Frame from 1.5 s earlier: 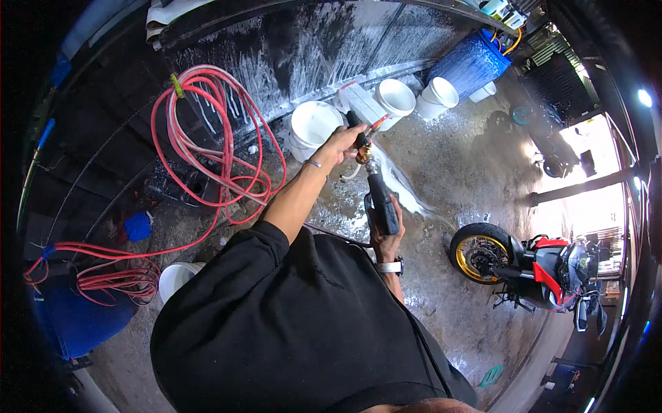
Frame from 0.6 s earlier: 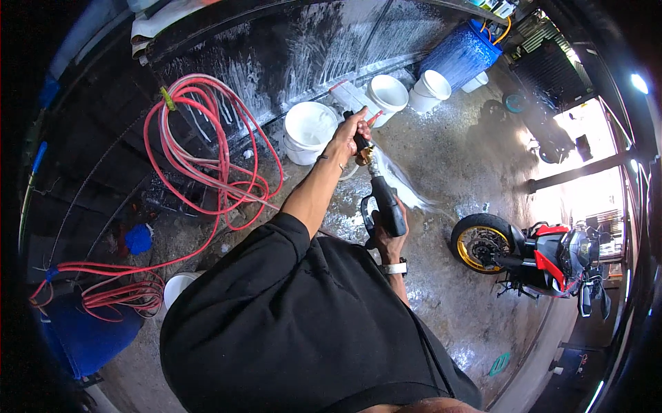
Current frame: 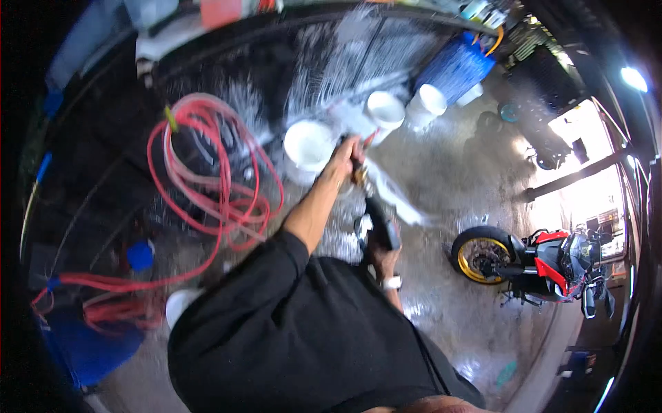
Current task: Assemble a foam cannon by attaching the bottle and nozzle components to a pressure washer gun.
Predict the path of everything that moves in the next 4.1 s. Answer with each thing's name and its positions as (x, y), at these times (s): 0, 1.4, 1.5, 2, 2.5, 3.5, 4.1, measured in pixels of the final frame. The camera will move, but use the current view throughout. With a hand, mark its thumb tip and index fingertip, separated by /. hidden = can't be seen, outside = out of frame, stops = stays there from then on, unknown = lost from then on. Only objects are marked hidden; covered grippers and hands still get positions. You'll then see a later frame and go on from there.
black pressure washer gun: (379, 223) (390, 213) (402, 206) (414, 229) (398, 237) (499, 309) (552, 331)
black and brass foam cannon head with tube: (354, 163) (339, 147) (369, 136) (411, 161) (375, 157) (533, 219) (594, 267)
translucent bottle of yellow soap: hidden hidden outside outside outside outside (464, 216)
left hand: (360, 133)/(351, 146) (269, 161)/(298, 167) (259, 172)/(279, 177) (320, 174)/(327, 179) (365, 114)/(361, 104) outside (403, 211)/(409, 164)
right hand: (370, 232)/(388, 218) (381, 224)/(394, 205) (391, 214)/(403, 201) (404, 231)/(419, 225) (387, 244)/(405, 230) (499, 325)/(493, 307) (553, 356)/(550, 330)

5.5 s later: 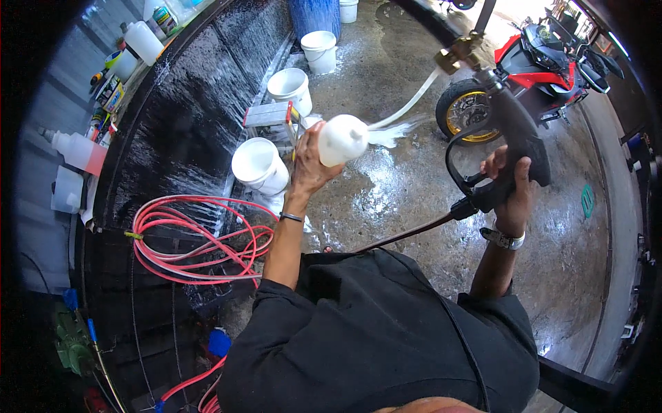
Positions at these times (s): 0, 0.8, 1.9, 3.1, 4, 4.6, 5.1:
black pressure washer gun: (511, 142) (388, 219) (395, 225) (328, 255) (245, 246) (325, 206) (322, 179)
black and brass foam cannon head with tube: (440, 31) (329, 181) (318, 181) (314, 230) (238, 222) (249, 185) (231, 169)
translucent bottle of yellow soap: (339, 141) (339, 220) (322, 233) (272, 242) (224, 235) (195, 217) (175, 213)
left hand: (344, 160)/(321, 120) (361, 228)/(333, 205) (357, 226)/(325, 203) (324, 242)/(300, 221) (288, 237)/(262, 207) (271, 221)/(239, 192) (254, 208)/(229, 184)
right hand: (525, 160)/(501, 150) (380, 230)/(388, 210) (388, 236)/(393, 211) (314, 244)/(319, 228) (239, 236)/(242, 215) (324, 230)/(332, 199) (323, 195)/(325, 181)

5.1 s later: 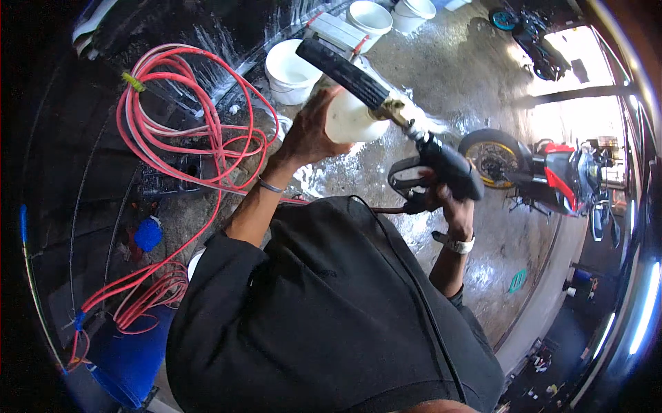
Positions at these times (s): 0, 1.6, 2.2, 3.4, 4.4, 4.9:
black pressure washer gun: (443, 170) (415, 183) (415, 185) (395, 146) (465, 88) (450, 91)
black and brass foam cannon head with tube: (354, 81) (374, 93) (370, 91) (358, 107) (452, 35) (413, 35)
translucent bottle of yellow soap: (353, 118) (367, 130) (366, 131) (350, 124) hidden hidden
left hand: (354, 143)/(344, 97) (369, 152)/(365, 109) (367, 156)/(362, 111) (351, 144)/(339, 98) unknown
right hand: (439, 187)/(439, 171) (415, 190)/(406, 192) (411, 192)/(405, 194) (397, 126)/(393, 107) (471, 50)/(467, 49) (445, 53)/(439, 51)

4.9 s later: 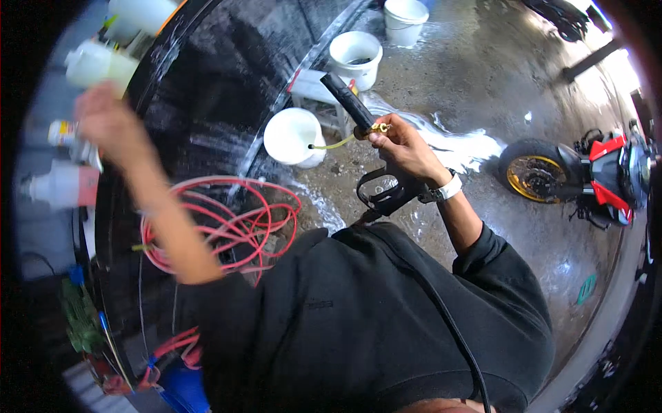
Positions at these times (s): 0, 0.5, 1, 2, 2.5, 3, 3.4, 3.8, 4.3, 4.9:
black pressure washer gun: (393, 191) (301, 197) (310, 227) (313, 219) (334, 205) (316, 211) (260, 249) (272, 257) (293, 261) (314, 265)
black and brass foam cannon head with tube: (352, 106) (204, 136) (244, 158) (139, 128) (100, 117) stops
red spray nozzle: (103, 148) (103, 148) (103, 148) (103, 148) (103, 148) (103, 148) (103, 148) (125, 166) (188, 211) (252, 212)
left hand: (144, 77)/(139, 79) (172, 146)/(207, 152) (228, 159)/(250, 173) (121, 121)/(126, 129) (72, 104)/(68, 108) (85, 277)/(85, 266) (86, 181)/(85, 172) (121, 123)/(121, 116) (188, 211)/(163, 189) (256, 216)/(240, 195)
right hand: (372, 138)/(374, 130) (281, 174)/(258, 165) (271, 185)/(270, 203) (277, 187)/(279, 198) (301, 173)/(298, 179) (285, 172)/(283, 179) (236, 214)/(237, 217) (251, 221)/(253, 222) (268, 225)/(267, 230) (289, 231)/(287, 234)

